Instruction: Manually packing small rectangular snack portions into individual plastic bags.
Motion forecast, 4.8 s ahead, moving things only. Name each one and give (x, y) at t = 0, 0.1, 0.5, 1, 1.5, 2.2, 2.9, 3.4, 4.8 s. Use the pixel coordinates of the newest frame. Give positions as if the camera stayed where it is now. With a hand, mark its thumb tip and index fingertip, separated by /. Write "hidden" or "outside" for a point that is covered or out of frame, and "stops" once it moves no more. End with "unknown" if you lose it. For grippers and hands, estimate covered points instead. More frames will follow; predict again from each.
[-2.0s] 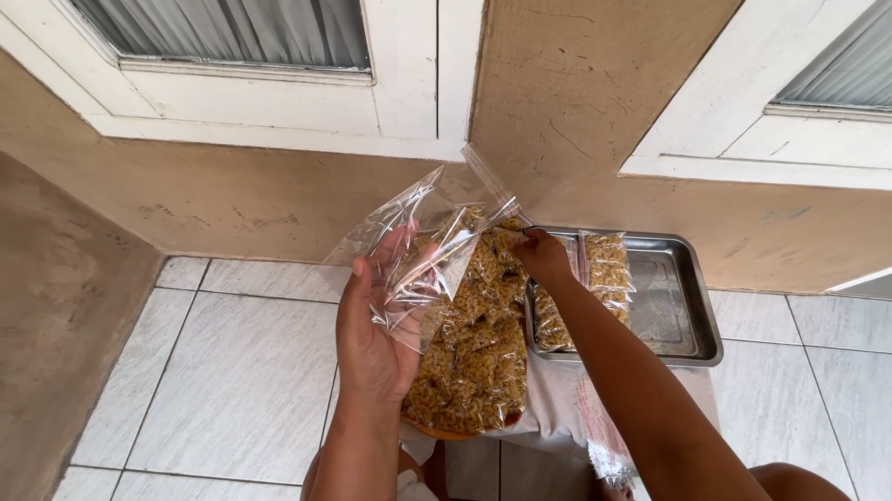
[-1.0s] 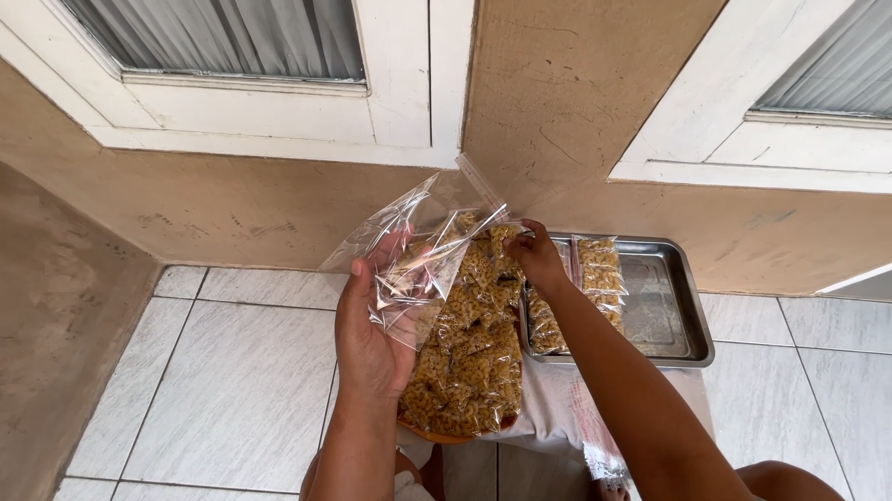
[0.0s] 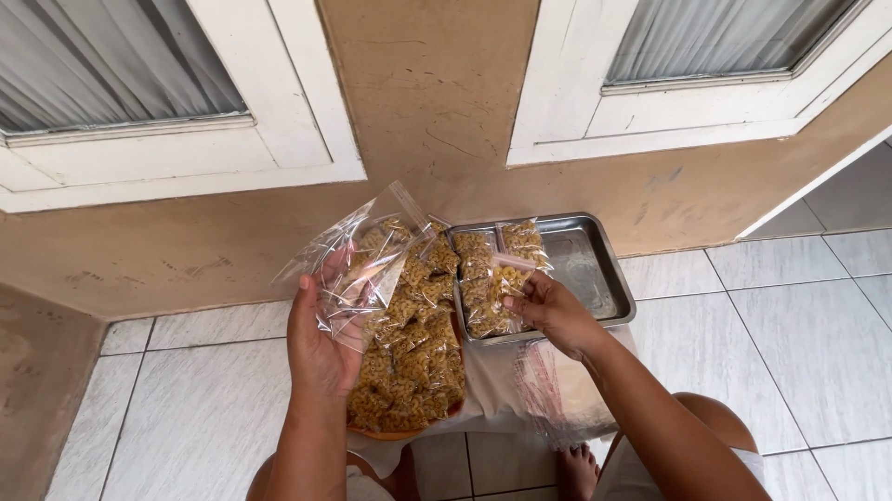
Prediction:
large clear plastic bag: (358, 262) (373, 264) (424, 273) (488, 312) (515, 321) (529, 322) (543, 321) (534, 314) (520, 309)
small yellow snack packet: (510, 281) (518, 288) (538, 292) (573, 279) (519, 313) (510, 323) (512, 335) (508, 332) (505, 334)
left hand: (300, 276)/(332, 252) (314, 277)/(342, 256) (371, 282)/(405, 269) (445, 305)/(477, 293) (472, 311)/(497, 301) (483, 320)/(494, 302) (495, 323)/(500, 305) (487, 316)/(497, 302) (500, 338)/(496, 312)
right hand: (510, 304)/(510, 280) (521, 306)/(518, 292) (541, 287)/(534, 293) (580, 282)/(581, 260) (545, 313)/(539, 304) (550, 318)/(533, 311) (534, 336)/(515, 312) (545, 336)/(526, 303) (545, 329)/(527, 314)

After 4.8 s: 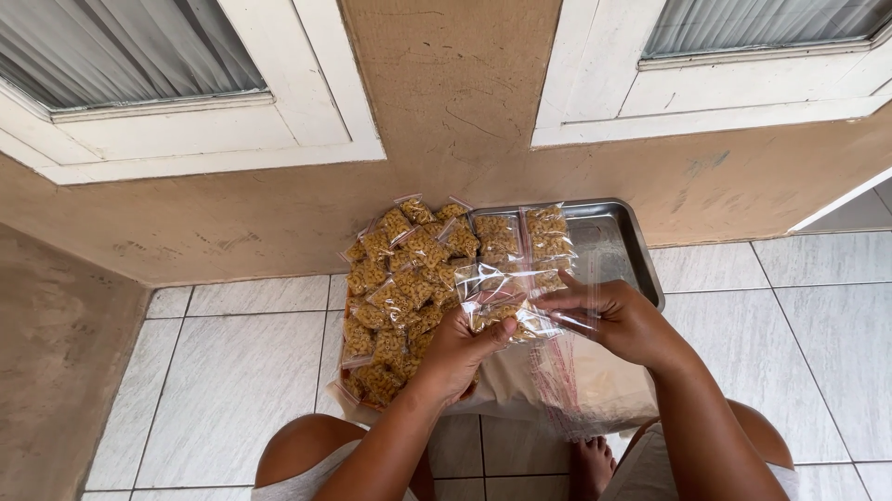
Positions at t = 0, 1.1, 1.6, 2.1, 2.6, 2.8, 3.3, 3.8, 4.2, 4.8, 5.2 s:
large clear plastic bag: (527, 296) (532, 299) (536, 300) (540, 304) (532, 299) (532, 302) (541, 305) (540, 303) (526, 299) (371, 230) (318, 228)
small yellow snack packet: (510, 321) (509, 322) (512, 324) (514, 330) (506, 325) (504, 326) (509, 324) (504, 326) (501, 319) (380, 266) (333, 263)
left hand: (504, 325)/(504, 298) (507, 334)/(502, 292) (506, 336)/(504, 290) (497, 311)/(509, 288) (482, 297)/(503, 278) (483, 299)/(498, 272) (518, 342)/(505, 277) (513, 336)/(508, 280) (480, 295)/(501, 278) (324, 256)/(365, 236) (265, 259)/(311, 234)
right hand: (551, 319)/(532, 303) (554, 314)/(541, 290) (562, 318)/(547, 291) (551, 323)/(535, 301) (552, 318)/(536, 290) (552, 317)/(536, 296) (553, 316)/(537, 295) (555, 320)/(537, 304) (562, 312)/(546, 293) (542, 298)/(530, 274) (525, 311)/(513, 288)

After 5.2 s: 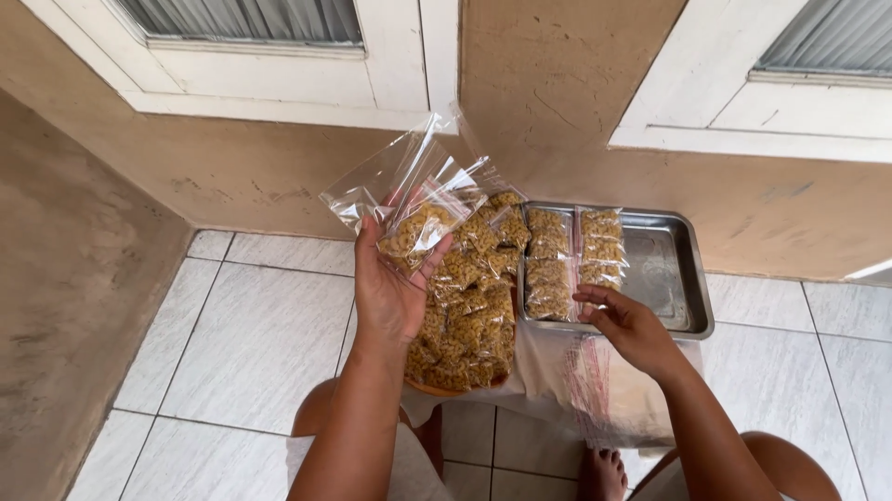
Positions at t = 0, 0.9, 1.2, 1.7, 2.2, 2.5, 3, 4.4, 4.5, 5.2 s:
large clear plastic bag: (411, 192) (403, 179) (399, 167) (399, 172) (429, 184) (480, 203) (511, 217) (573, 259) (582, 264) (601, 290)
small yellow snack packet: (420, 230) (410, 219) (404, 208) (406, 214) (430, 223) (474, 239) (507, 254) (551, 287) (557, 293) (570, 314)
small yellow snack packet: hidden (487, 217) (487, 217) (478, 219) (550, 250) (640, 268) (671, 262) (685, 262) (673, 269) (651, 274)
left hand: (360, 214)/(399, 197) (347, 213)/(383, 187) (346, 204)/(381, 178) (347, 203)/(381, 177) (368, 211)/(405, 186) (414, 222)/(455, 202) (456, 236)/(465, 218) (510, 251)/(543, 245) (515, 254)/(547, 248) (543, 273)/(565, 274)
right hand: (589, 311)/(577, 287) (499, 259)/(499, 241) (477, 235)/(486, 221) (483, 232)/(496, 224) (550, 252)/(567, 270) (631, 274)/(627, 283) (667, 261)/(653, 267) (670, 268)/(667, 265) (664, 272)/(661, 268) (646, 291)/(640, 283)

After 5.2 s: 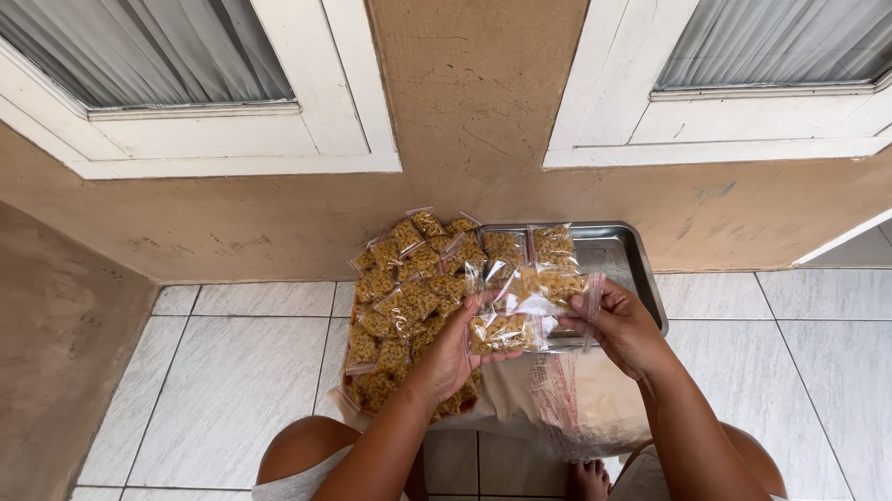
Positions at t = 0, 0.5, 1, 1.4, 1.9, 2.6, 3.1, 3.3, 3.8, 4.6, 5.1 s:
large clear plastic bag: (532, 306) (542, 315) (546, 322) (543, 322) (543, 319) (534, 312) (524, 309) (524, 309) (529, 311) (387, 237) (323, 227)
small yellow snack packet: (503, 333) (508, 340) (510, 343) (511, 344) (511, 339) (509, 333) (507, 333) (507, 333) (509, 332) (389, 267) (337, 260)
small yellow snack packet: (560, 288) (536, 303) (528, 314) (519, 319) (514, 308) (504, 307) (497, 303) (496, 303) (497, 303) (369, 245) (310, 236)
left hand: (469, 297)/(498, 294) (479, 303)/(499, 299) (483, 301)/(495, 301) (481, 300)/(490, 304) (512, 320)/(513, 328) (515, 327)/(514, 345) (503, 316)/(501, 339) (506, 314)/(507, 330) (508, 320)/(516, 321) (356, 250)/(385, 257) (276, 249)/(317, 246)
right hand: (576, 303)/(571, 295) (568, 313)/(547, 302) (561, 320)/(539, 308) (554, 324)/(530, 303) (548, 323)/(526, 302) (551, 321)/(540, 286) (558, 319)/(546, 299) (557, 319)/(539, 306) (562, 320)/(546, 312) (573, 273)/(558, 285) (480, 302)/(470, 300)

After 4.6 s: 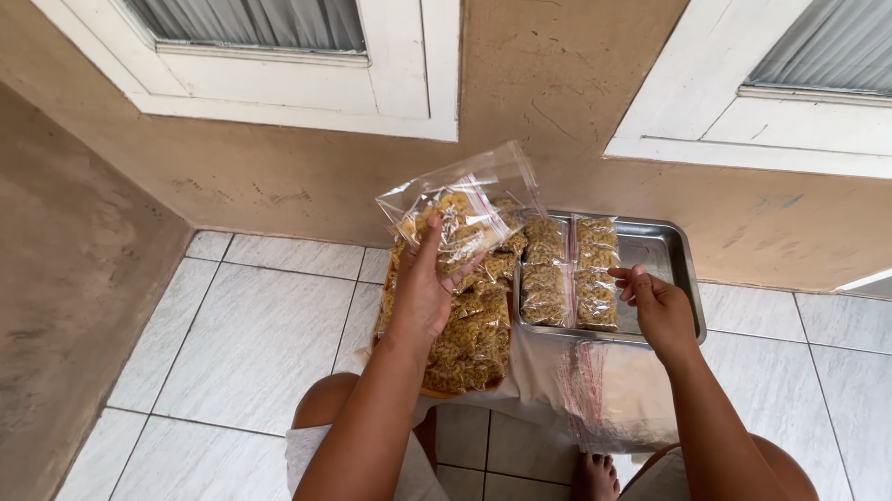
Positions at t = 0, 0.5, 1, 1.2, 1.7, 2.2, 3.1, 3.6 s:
large clear plastic bag: (463, 206) (400, 187) (387, 180) (387, 178) (398, 181) (459, 208) (551, 264) (580, 292)
small yellow snack packet: (460, 237) (409, 222) (398, 216) (399, 213) (407, 219) (455, 240) (540, 300) (551, 315)
small yellow snack packet: (443, 212) (386, 195) (373, 187) (374, 184) (382, 187) (441, 210) (542, 265) (555, 281)
small yellow snack packet: hidden hidden hidden hidden (456, 265) (536, 252) (646, 277) (632, 297)
left hand: (433, 215)/(454, 226) (354, 203)/(387, 206) (340, 196)/(377, 192) (341, 195)/(380, 194) (354, 197)/(387, 200) (408, 215)/(434, 217) (506, 262)/(504, 266) (531, 280)/(535, 284)
right hand: (636, 268)/(615, 279) (528, 285)/(517, 282) (454, 271)/(442, 258) (453, 269)/(445, 256) (465, 278)/(459, 260) (542, 262)/(543, 254) (662, 278)/(657, 270) (638, 300)/(633, 284)

